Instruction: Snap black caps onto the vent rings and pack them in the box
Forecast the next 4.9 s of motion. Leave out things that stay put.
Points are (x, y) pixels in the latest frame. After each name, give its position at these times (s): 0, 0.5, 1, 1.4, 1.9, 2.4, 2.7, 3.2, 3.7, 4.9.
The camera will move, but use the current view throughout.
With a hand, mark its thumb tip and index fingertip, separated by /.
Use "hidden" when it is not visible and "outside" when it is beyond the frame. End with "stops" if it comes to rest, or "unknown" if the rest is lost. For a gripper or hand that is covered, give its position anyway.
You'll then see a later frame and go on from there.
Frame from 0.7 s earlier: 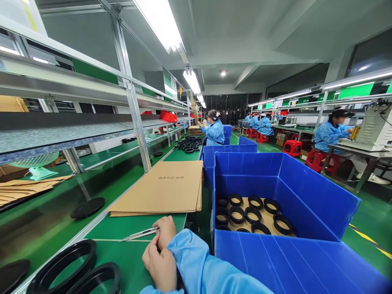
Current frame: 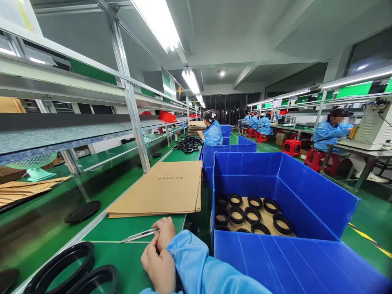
silver utility knife: (139, 236) (139, 235) (141, 236) (145, 237) (147, 238) (146, 237) stops
left hand: (159, 248)/(157, 236) (159, 248)/(157, 235) (159, 249)/(159, 237) (162, 257)/(159, 240) (164, 259)/(160, 242) (163, 257)/(160, 240) (163, 257)/(160, 241) (162, 257)/(159, 240) (162, 256)/(160, 240) (161, 253)/(160, 239)

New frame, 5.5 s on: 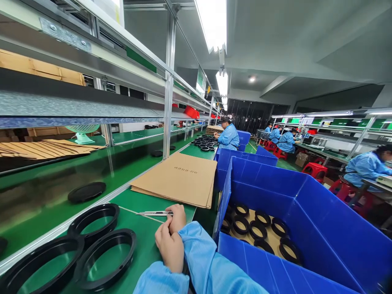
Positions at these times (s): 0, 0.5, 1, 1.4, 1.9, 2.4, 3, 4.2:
right hand: (170, 217)/(164, 212) (168, 215)/(164, 210) (168, 215)/(164, 210) (168, 215)/(164, 210) (167, 215)/(163, 210) (163, 216)/(162, 209) stops

